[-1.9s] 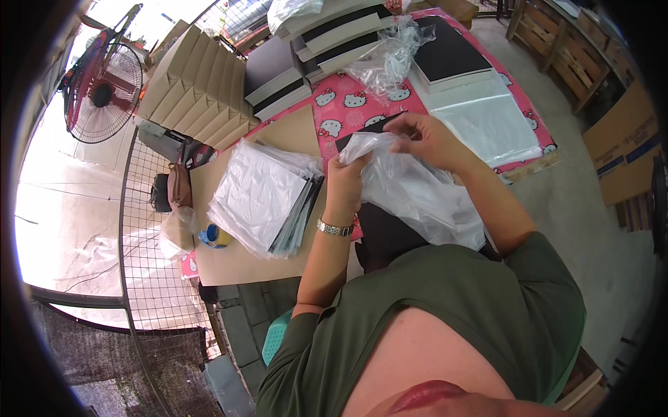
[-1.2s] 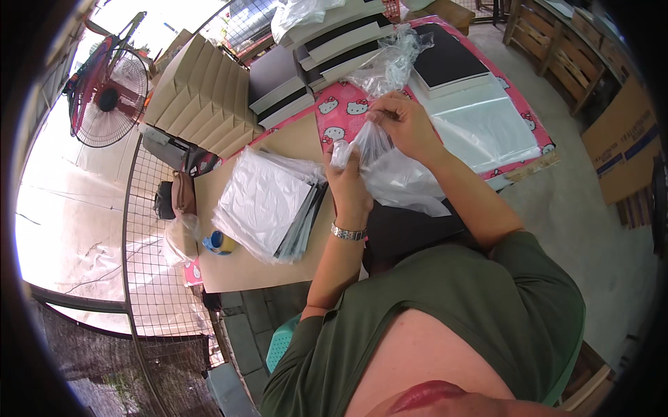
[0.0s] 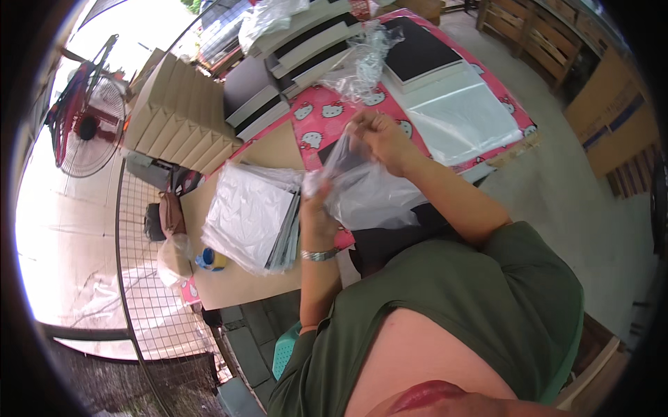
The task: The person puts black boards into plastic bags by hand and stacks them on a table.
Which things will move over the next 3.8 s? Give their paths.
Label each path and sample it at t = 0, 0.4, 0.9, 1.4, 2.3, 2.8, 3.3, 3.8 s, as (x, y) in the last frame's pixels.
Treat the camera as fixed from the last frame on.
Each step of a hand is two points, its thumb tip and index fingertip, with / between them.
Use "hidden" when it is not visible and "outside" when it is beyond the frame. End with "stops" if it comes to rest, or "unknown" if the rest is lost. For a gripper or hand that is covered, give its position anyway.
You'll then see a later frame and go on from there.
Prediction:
black board: (384, 214) (384, 214) (384, 214) (384, 214) (381, 186) (347, 164) (359, 156) (377, 203)
clear plastic bag: (360, 186) (379, 218) (357, 189) (364, 156) (348, 133) (325, 122) (354, 146) (377, 203)
clear plastic bag: hidden hidden hidden hidden (332, 227) (289, 234) (343, 270) (341, 271)
left hand: (324, 178)/(328, 173) (311, 226)/(318, 219) (283, 191)/(299, 185) (311, 188)/(318, 184) (310, 150)/(310, 155) (249, 146)/(254, 150) (326, 219)/(328, 222) (352, 266)/(353, 275)
right hand: (352, 137)/(351, 141) (403, 171)/(399, 176) (405, 135)/(396, 135) (397, 99)/(390, 99) (384, 104)/(382, 101) (399, 74)/(385, 67) (414, 160)/(412, 167) (434, 234)/(431, 226)

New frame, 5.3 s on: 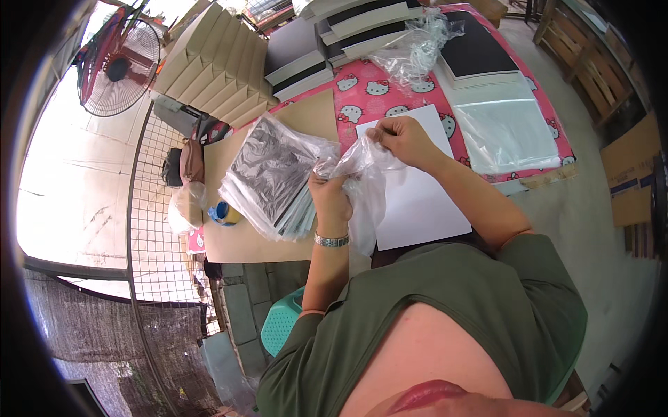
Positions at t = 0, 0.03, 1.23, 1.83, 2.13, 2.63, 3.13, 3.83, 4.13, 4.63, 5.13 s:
white-faced board: (413, 182) (413, 182) (413, 182) (413, 182) (414, 179) (393, 132) (392, 167) (422, 268) (382, 172) (258, 158) (266, 171)
clear plastic bag: (362, 182) (365, 182) (385, 183) (403, 152) (400, 143) (367, 104) (385, 175) (422, 268) (382, 172) (258, 158) (266, 171)
clear plastic bag: hidden hidden hidden hidden hidden hidden hidden hidden (404, 217) (298, 193) (307, 201)
left hand: (348, 168)/(342, 158) (350, 167)/(344, 157) (324, 169)/(332, 164) (347, 135)/(348, 133) (357, 134)/(357, 141) (301, 93)/(302, 99) (289, 175)/(301, 168) (368, 243)/(367, 223) (362, 211)/(363, 207) (257, 208)/(260, 211) (292, 208)/(282, 193)
right hand: (372, 135)/(373, 137) (374, 133)/(375, 135) (431, 157)/(430, 165) (435, 108)/(430, 100) (429, 107)/(431, 107) (426, 35)/(416, 35) (482, 142)/(469, 131) (468, 221)/(456, 208) (441, 177)/(439, 173) (306, 149)/(305, 142) (307, 184)/(295, 162)

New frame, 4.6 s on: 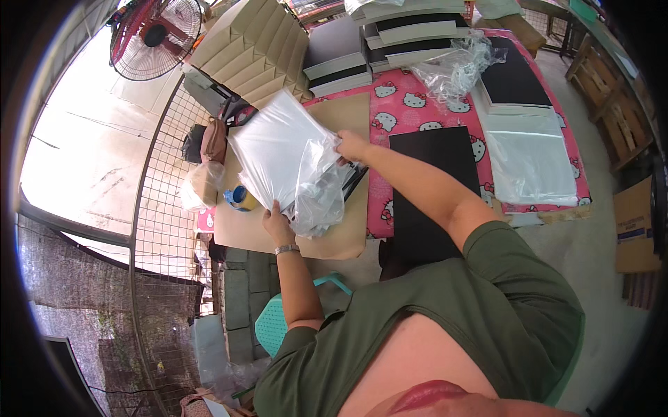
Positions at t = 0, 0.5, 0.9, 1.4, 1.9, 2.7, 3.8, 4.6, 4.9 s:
white-faced board: (284, 151) (293, 166) stops
black board: (434, 190) (434, 190) (434, 190) (434, 190) (434, 190) (434, 190) (434, 190) (428, 150) (420, 152)
clear plastic bag: (284, 151) (293, 166) stops
clear plastic bag: (318, 193) (331, 202) (396, 207) (417, 195) (411, 228) (429, 195) (428, 154) (414, 89) (409, 110)
left hand: (275, 202)/(278, 205) (315, 207)/(306, 190) (358, 175)/(353, 153) (399, 174)/(384, 152) (365, 208)/(377, 203) (351, 189)/(371, 180) (372, 149)/(379, 151) (342, 86)/(342, 94) (328, 118)/(337, 117)
right hand: (334, 151)/(334, 143) (333, 185)/(324, 161) (387, 166)/(380, 148) (413, 157)/(417, 159) (461, 194)/(453, 197) (499, 164)/(480, 164) (473, 139)/(465, 128) (463, 69)/(459, 68) (491, 99)/(483, 92)

